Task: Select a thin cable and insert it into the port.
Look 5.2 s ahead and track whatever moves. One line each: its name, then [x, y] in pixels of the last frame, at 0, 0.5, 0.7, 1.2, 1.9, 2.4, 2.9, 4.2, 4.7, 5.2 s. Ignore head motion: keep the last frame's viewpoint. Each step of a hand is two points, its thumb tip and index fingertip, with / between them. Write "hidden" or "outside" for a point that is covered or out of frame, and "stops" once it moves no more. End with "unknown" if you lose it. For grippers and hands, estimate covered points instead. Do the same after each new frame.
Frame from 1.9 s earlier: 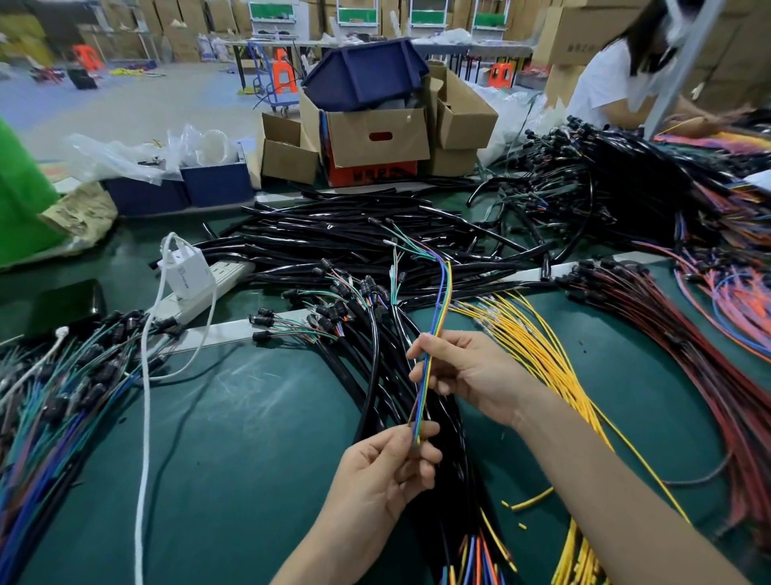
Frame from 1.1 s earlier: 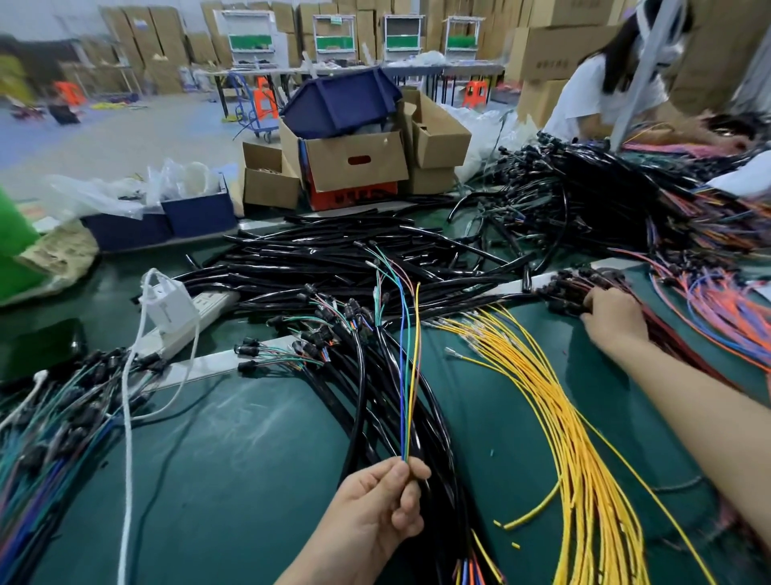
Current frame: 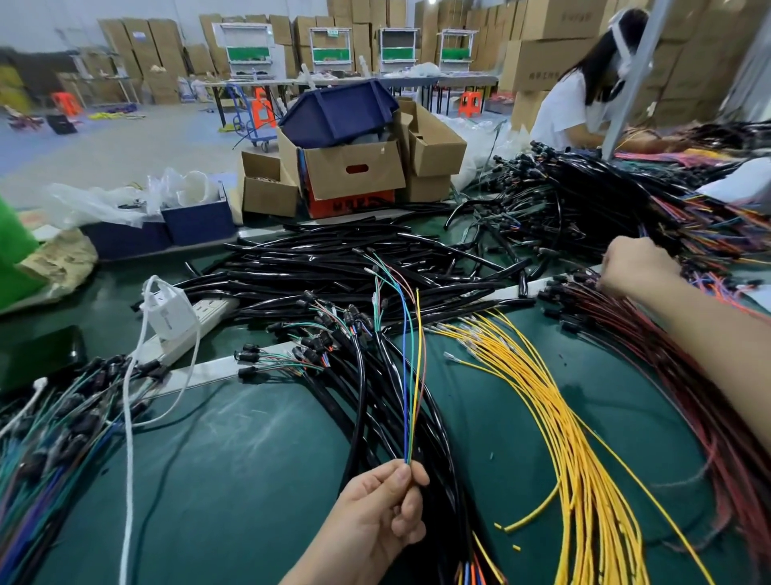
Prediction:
blue, green and yellow wire bundle: [412, 359] [411, 366] [410, 378] [418, 377] [414, 368] [416, 379] stops
red and black cable: [651, 338] [481, 163] [429, 367] [437, 382] [426, 374] [432, 374] [436, 375] [432, 375] [432, 380] [434, 373]
orange and blue cable: hidden hidden hidden hidden hidden hidden hidden hidden [745, 340] [748, 296]
left hand: [418, 471]/[430, 485] [413, 464]/[429, 481] [422, 469]/[434, 484] [424, 478]/[456, 476] [426, 481]/[437, 490] [418, 488]/[436, 502] [444, 489]/[442, 500] [440, 516]/[446, 508] stops
right hand: [614, 279]/[614, 275] [583, 49]/[565, 68] [422, 221]/[429, 229] [418, 314]/[409, 317] [442, 291]/[444, 270] [707, 348]/[702, 343] [700, 343]/[711, 340] [654, 319]/[677, 331] [646, 324]/[656, 329] [723, 254]/[722, 259]

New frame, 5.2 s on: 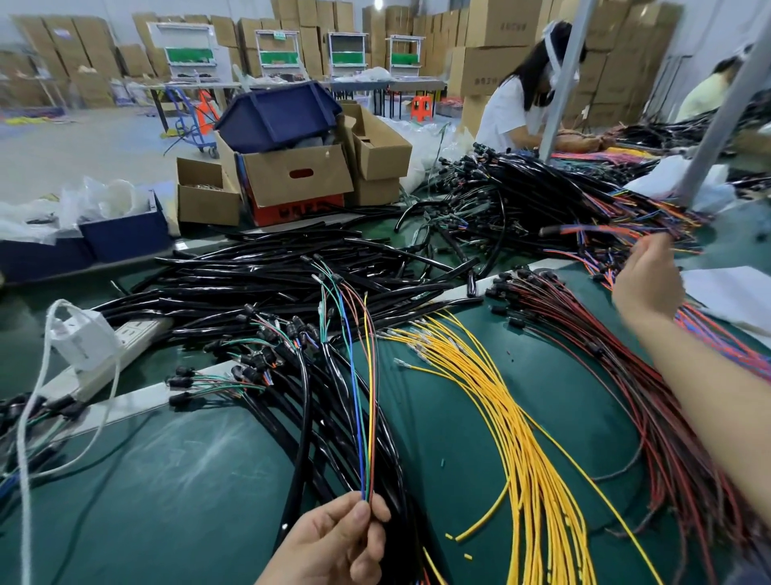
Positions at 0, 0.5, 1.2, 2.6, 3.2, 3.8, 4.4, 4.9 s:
blue, green and yellow wire bundle: [360, 388] [359, 390] [356, 390] [385, 380] [391, 385] [382, 388] [390, 391] [403, 390]
red and black cable: [375, 386] [374, 390] [371, 389] [407, 383] [414, 392] [403, 390] [411, 393] [425, 392]
orange and blue cable: [669, 283] [584, 181] [395, 383] [452, 413] [455, 422] [446, 421] [453, 426] [463, 426]
left hand: [380, 544]/[393, 529] [382, 532]/[394, 526] [374, 512]/[381, 522] [280, 474]/[303, 463] [293, 474]/[306, 460] [277, 518]/[309, 473] [306, 507]/[314, 482] [315, 488]/[311, 478]
right hand: [645, 245]/[645, 250] [697, 112]/[655, 147] [399, 305]/[412, 333] [315, 467]/[305, 449] [326, 470]/[313, 463] [320, 478]/[312, 476] [321, 488]/[324, 485] [326, 485]/[323, 480]

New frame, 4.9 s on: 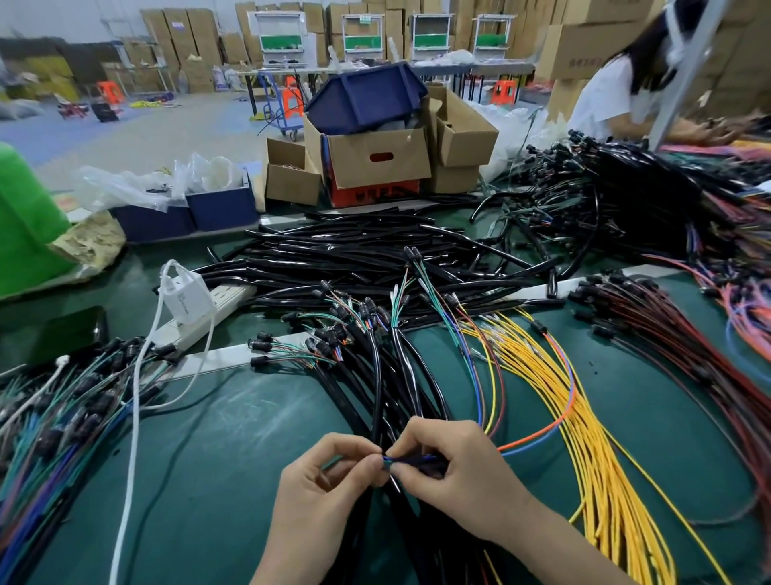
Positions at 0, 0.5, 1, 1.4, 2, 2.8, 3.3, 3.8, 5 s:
blue, green and yellow wire bundle: [478, 386] [478, 384] [490, 395] [496, 377] [501, 382] [500, 380] [497, 373] [493, 366] [497, 389]
red and black cable: [502, 392] [503, 388] [514, 397] [521, 383] [526, 385] [525, 386] [524, 382] [522, 378] [524, 394]
orange and blue cable: [542, 434] [543, 433] [552, 441] [561, 437] [566, 437] [568, 438] [576, 440] [584, 441] [570, 436]
black cable sleeve: hidden hidden hidden hidden [335, 290] [296, 202] [288, 328] [276, 493] [272, 508]
left hand: [381, 466]/[377, 456] [369, 465]/[376, 449] [373, 462]/[388, 457] [323, 303]/[333, 300] [270, 304]/[267, 291] [216, 69]/[204, 67] unknown
right hand: [392, 466]/[390, 461] [385, 461]/[387, 458] [396, 465]/[411, 470] stops

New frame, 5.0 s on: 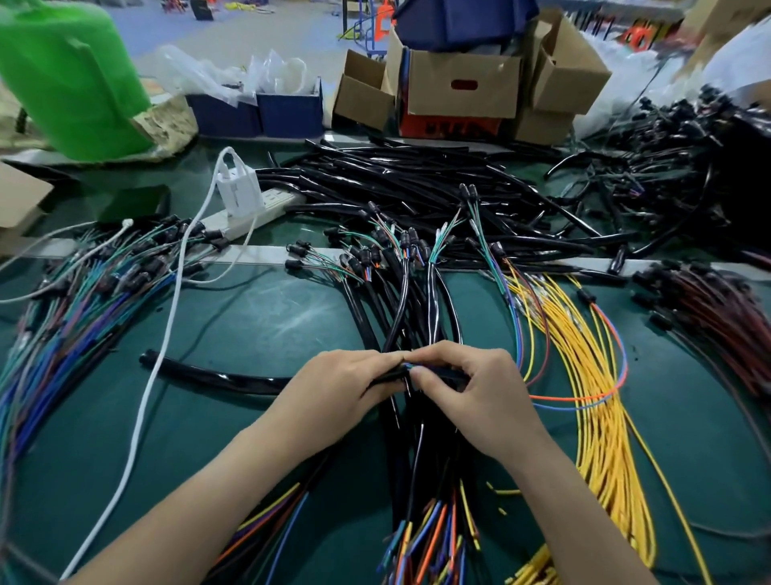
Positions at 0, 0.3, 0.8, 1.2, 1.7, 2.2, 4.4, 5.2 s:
blue, green and yellow wire bundle: [519, 338] [523, 342] [514, 332] [501, 293] [428, 303] [438, 310] hidden hidden
orange and blue cable: [584, 402] [590, 405] [583, 394] [549, 326] hidden hidden hidden hidden
black cable sleeve: [275, 386] [283, 374] [293, 388] [255, 387] [395, 312] [395, 314] [429, 360] [424, 314]
left hand: [413, 384]/[417, 351] [414, 387]/[421, 359] [437, 384]/[427, 374] [406, 365]/[372, 373] [411, 313]/[382, 329] [413, 317]/[374, 330] [346, 497]/[355, 474] [91, 336]/[80, 332]
right hand: [412, 371]/[400, 359] [423, 361]/[429, 355] [439, 345]/[432, 350] [434, 298]/[431, 295] [434, 241]/[443, 255] [456, 251]/[466, 261] [499, 233]/[468, 195] [338, 361]/[355, 321]

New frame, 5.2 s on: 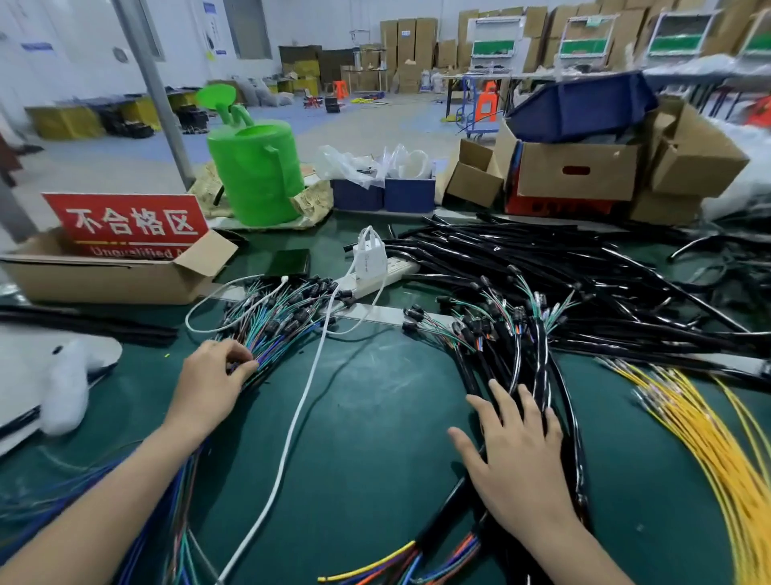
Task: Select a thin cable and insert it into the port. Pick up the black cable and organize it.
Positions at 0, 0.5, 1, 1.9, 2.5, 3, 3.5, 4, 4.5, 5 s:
black cable sleeve: [541, 392] [543, 395] [562, 390] [562, 390] [562, 390] [562, 390] hidden hidden hidden hidden
blue, green and brown wire bundle: [214, 392] [207, 353] [373, 289] [521, 429] [539, 352] [537, 360] [537, 368] [534, 368] stops
yellow wire: hidden hidden hidden hidden hidden [758, 494] [705, 250] [607, 317] [590, 324] [552, 354]
left hand: [254, 366]/[248, 362] [221, 294]/[225, 291] [360, 296]/[370, 290] [447, 478]/[491, 458] [537, 434]/[556, 451] [534, 446]/[557, 461] [535, 460]/[567, 465] [539, 457]/[564, 456] [536, 459]/[570, 460] [532, 452]/[546, 461]
right hand: [452, 425]/[467, 388] [452, 422]/[467, 385] [488, 380]/[452, 386] [571, 388]/[563, 391] [648, 391]/[670, 394] [681, 396]/[682, 405] outside/[748, 171] outside [709, 246]/[692, 233] outside

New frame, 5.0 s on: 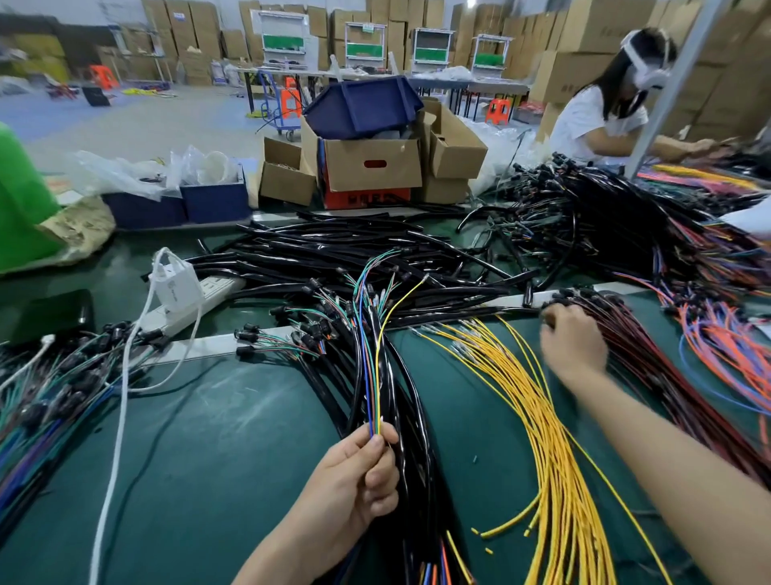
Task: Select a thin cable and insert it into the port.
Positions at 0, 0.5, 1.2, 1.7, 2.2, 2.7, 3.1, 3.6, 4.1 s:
red and black cable: hidden [666, 359] [438, 318] [407, 367] [389, 335] [392, 333] [394, 324] stops
left hand: [384, 436]/[396, 439] [389, 439]/[403, 449] [391, 439]/[412, 444] [394, 442]/[422, 435] [390, 443]/[403, 444] [382, 430]/[406, 439] [379, 433]/[404, 442] [380, 432]/[405, 442] [381, 433]/[411, 441]
right hand: [547, 326]/[546, 320] [598, 308]/[600, 304] [558, 151]/[537, 162] [444, 262]/[434, 274] [425, 253]/[438, 254] [685, 370]/[683, 359] [679, 351]/[690, 355] [717, 340]/[731, 353] [759, 345]/[762, 362]

